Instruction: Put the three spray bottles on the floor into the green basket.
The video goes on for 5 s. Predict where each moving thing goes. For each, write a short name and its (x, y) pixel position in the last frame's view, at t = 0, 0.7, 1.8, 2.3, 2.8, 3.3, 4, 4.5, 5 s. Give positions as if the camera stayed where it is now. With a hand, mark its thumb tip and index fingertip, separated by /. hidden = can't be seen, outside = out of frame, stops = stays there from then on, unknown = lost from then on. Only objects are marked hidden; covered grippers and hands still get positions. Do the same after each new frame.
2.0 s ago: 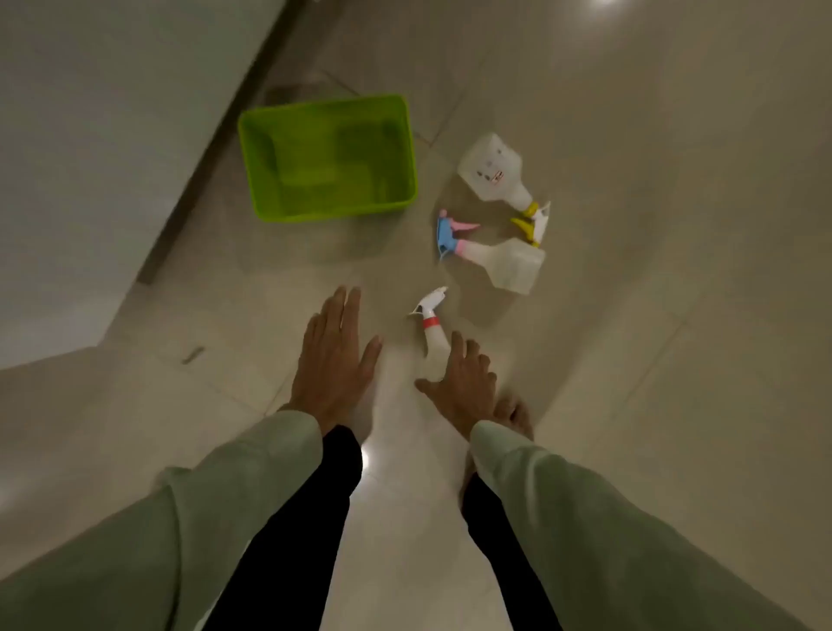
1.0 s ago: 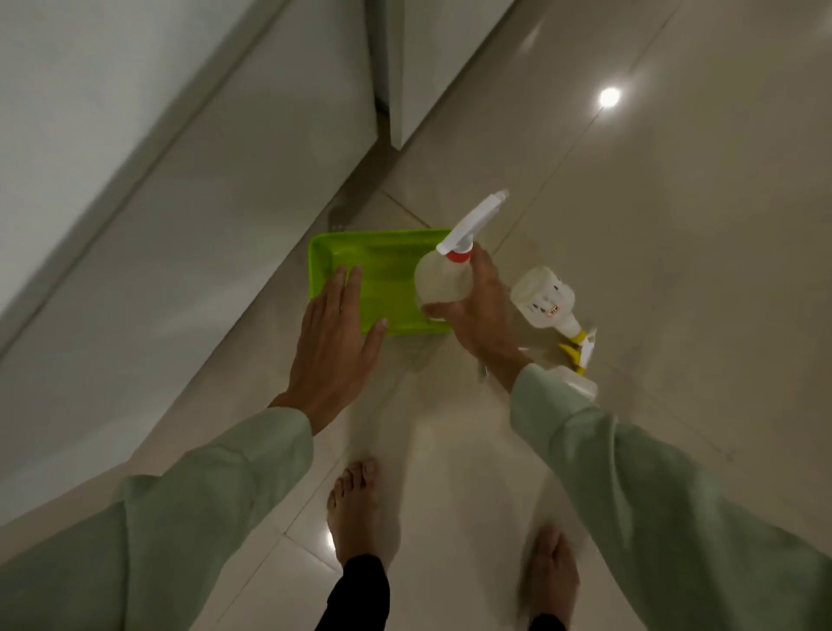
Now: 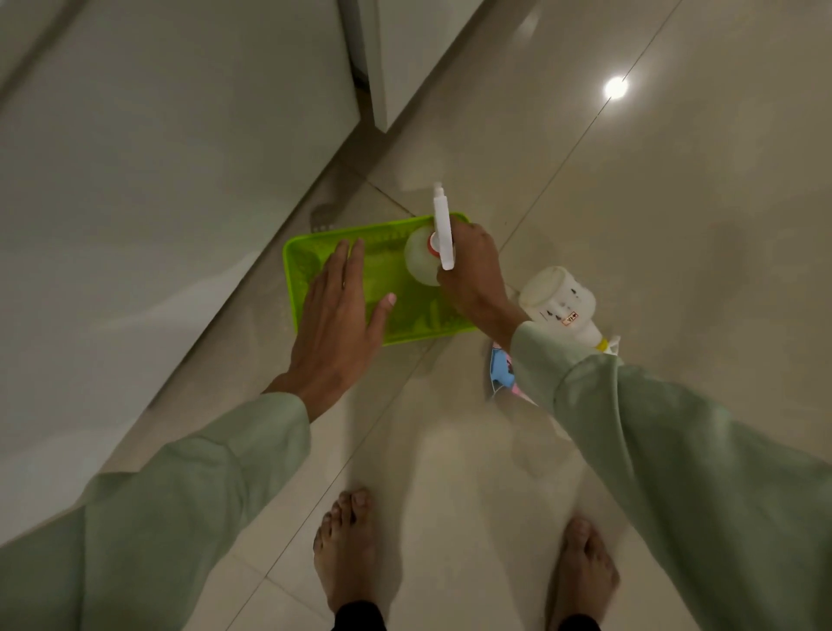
spray bottle with blue and pink head: (523, 392) (593, 417) (449, 379) (342, 288) (329, 278) stops
spray bottle with yellow and white head: (567, 308) (567, 308) (567, 308) (567, 308) (567, 308) (567, 308) (572, 314) (567, 317) (583, 353)
left hand: (388, 293)/(357, 241) (495, 391)/(467, 326) (336, 390)/(281, 327) (275, 328)/(229, 274) (287, 331)/(245, 281) (386, 369)/(349, 307) (556, 361)/(528, 313) (545, 380)/(515, 331) (494, 394)/(447, 329)
right hand: (447, 265)/(437, 250) (599, 435)/(618, 397) (427, 396)/(446, 345) (340, 295)/(341, 274) (325, 286)/(328, 270) (445, 362)/(457, 307) (599, 358)/(615, 325) (595, 367)/(606, 360) (613, 370)/(599, 348)

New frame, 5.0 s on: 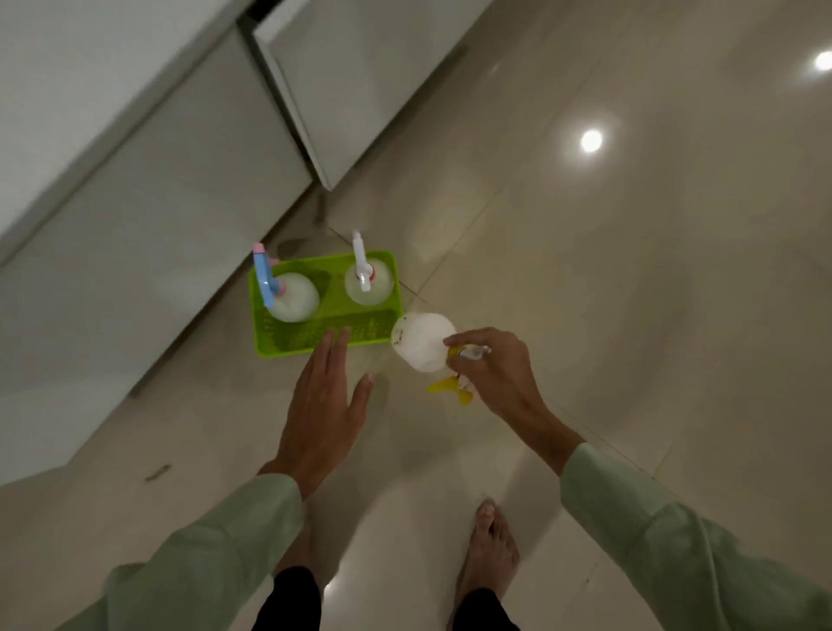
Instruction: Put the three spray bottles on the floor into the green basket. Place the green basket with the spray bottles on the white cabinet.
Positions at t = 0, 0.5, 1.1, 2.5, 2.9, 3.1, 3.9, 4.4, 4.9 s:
spray bottle with yellow and white head: (433, 347) (263, 342) (257, 311) (263, 308) outside stops
green plastic basket: (326, 304) (326, 304) (326, 304) (326, 304) (326, 304) (326, 304) (332, 318) (264, 340) outside
left hand: (370, 373)/(343, 329) (253, 373)/(224, 328) (249, 335)/(225, 292) (257, 332)/(234, 291) (250, 330)/(226, 292) (249, 332)/(224, 301) (251, 350)/(257, 332) (74, 449)/(85, 391) outside
right hand: (458, 361)/(450, 346) (331, 355)/(329, 333) (304, 297)/(318, 303) (305, 303)/(320, 308) (312, 308)/(339, 313) (366, 316)/(383, 318) (411, 345)/(403, 322) (434, 360)/(401, 313) (3, 231)/outside

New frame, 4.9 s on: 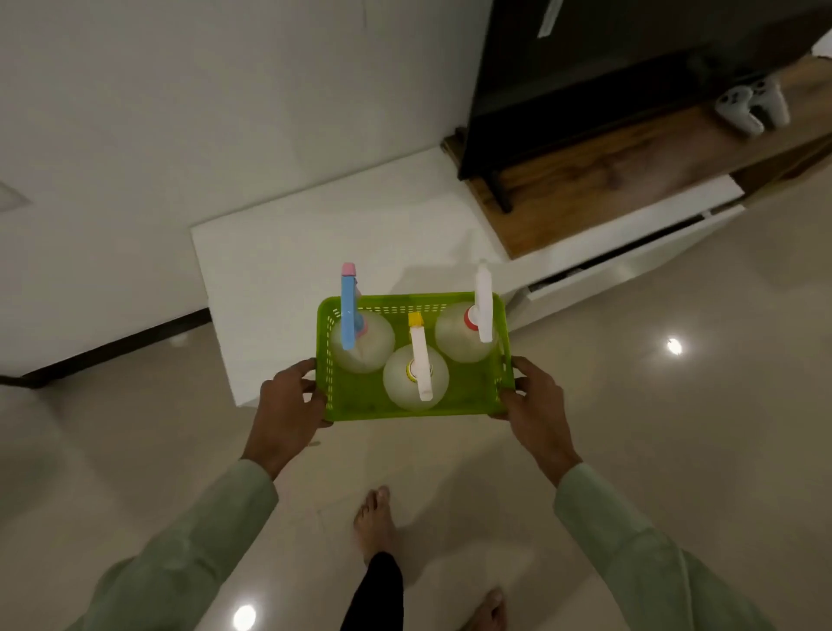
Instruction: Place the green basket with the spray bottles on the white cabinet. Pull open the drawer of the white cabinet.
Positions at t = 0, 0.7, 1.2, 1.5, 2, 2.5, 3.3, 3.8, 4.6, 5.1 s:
green plastic basket: (415, 358) (352, 299) (348, 291) stops
white cabinet drawer: (429, 352) (429, 352) (429, 352) (429, 352) (382, 354) (405, 374) (413, 409) (421, 425) (427, 435) (427, 435)
left hand: (317, 391)/(324, 362) (276, 338)/(274, 320) (308, 371)/(301, 369) (351, 402)/(352, 401) (313, 398)/(338, 386) (330, 428)/(349, 426) (380, 475)/(372, 452) (380, 506)/(384, 486) (277, 325)/(285, 324) (282, 347)/(269, 327)
right hand: (510, 394)/(499, 363) (430, 302)/(420, 283) (452, 316)/(450, 325) (442, 357)/(437, 361) (449, 340)/(418, 350) (453, 375)/(436, 385) (448, 438)/(435, 421) (463, 469)/(450, 456) (416, 276)/(410, 274) (425, 296)/(407, 272)

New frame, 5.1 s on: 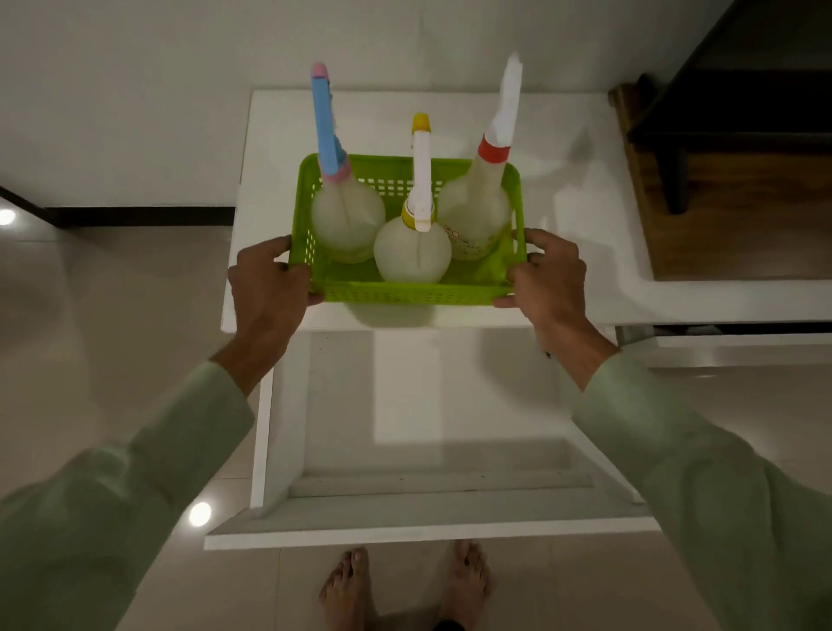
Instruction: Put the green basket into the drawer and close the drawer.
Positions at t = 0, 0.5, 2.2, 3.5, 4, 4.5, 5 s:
spray bottle with white head and red collar: (478, 195) (478, 195) (478, 195) (464, 416) stops
spray bottle with yellow and white head: (413, 239) (413, 239) (413, 239) (413, 239) (424, 454) stops
green plastic basket: (408, 232) (418, 392) (422, 428) stops
left hand: (299, 275)/(294, 242) (298, 466)/(277, 406) (355, 457)/(342, 432) (383, 445)/(355, 428) (427, 455)/(418, 444) (413, 466)/(409, 446) (290, 540)/(255, 564)
right hand: (521, 279)/(509, 237) (540, 449)/(529, 392) (489, 448)/(500, 430) (459, 427)/(493, 399) (429, 430)/(428, 428) (439, 442)/(441, 441) (584, 528)/(591, 547)

